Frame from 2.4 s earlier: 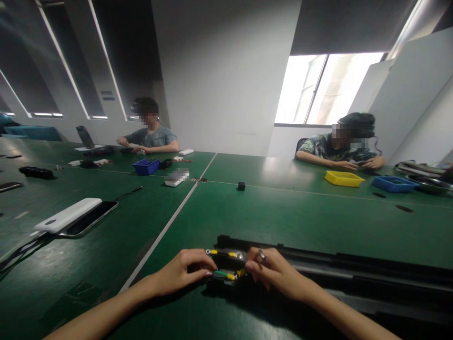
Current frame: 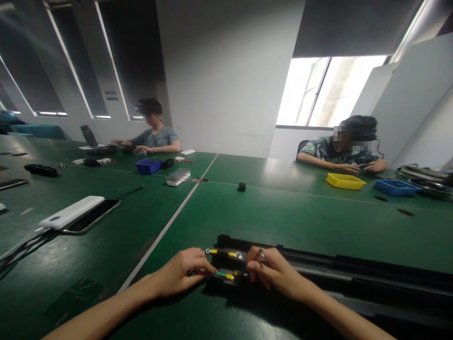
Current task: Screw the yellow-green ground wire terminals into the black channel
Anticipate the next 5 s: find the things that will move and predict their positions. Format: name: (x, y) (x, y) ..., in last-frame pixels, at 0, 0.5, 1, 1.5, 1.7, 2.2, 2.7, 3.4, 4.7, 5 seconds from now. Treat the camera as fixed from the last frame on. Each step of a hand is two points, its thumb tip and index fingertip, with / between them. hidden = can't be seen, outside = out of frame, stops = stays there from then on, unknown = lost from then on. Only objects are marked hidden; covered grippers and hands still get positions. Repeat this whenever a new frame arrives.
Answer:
right hand: (246, 261)/(250, 272) (252, 254)/(257, 269) (248, 255)/(254, 269) (246, 260)/(252, 272) (246, 262)/(253, 274) (246, 267)/(253, 279) (249, 258)/(256, 273) stops

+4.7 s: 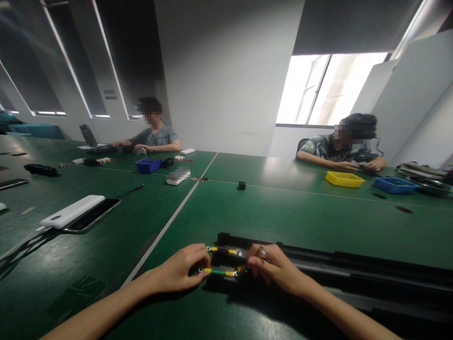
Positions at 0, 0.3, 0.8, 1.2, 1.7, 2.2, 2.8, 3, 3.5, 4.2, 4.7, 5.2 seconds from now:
right hand: (248, 260)/(254, 272) (248, 257)/(253, 271) (248, 259)/(254, 272) (249, 256)/(255, 270) (248, 257)/(254, 272) (246, 261)/(254, 275) (247, 265)/(252, 279) (247, 262)/(255, 277) (246, 258)/(255, 274) (247, 259)/(245, 264) stops

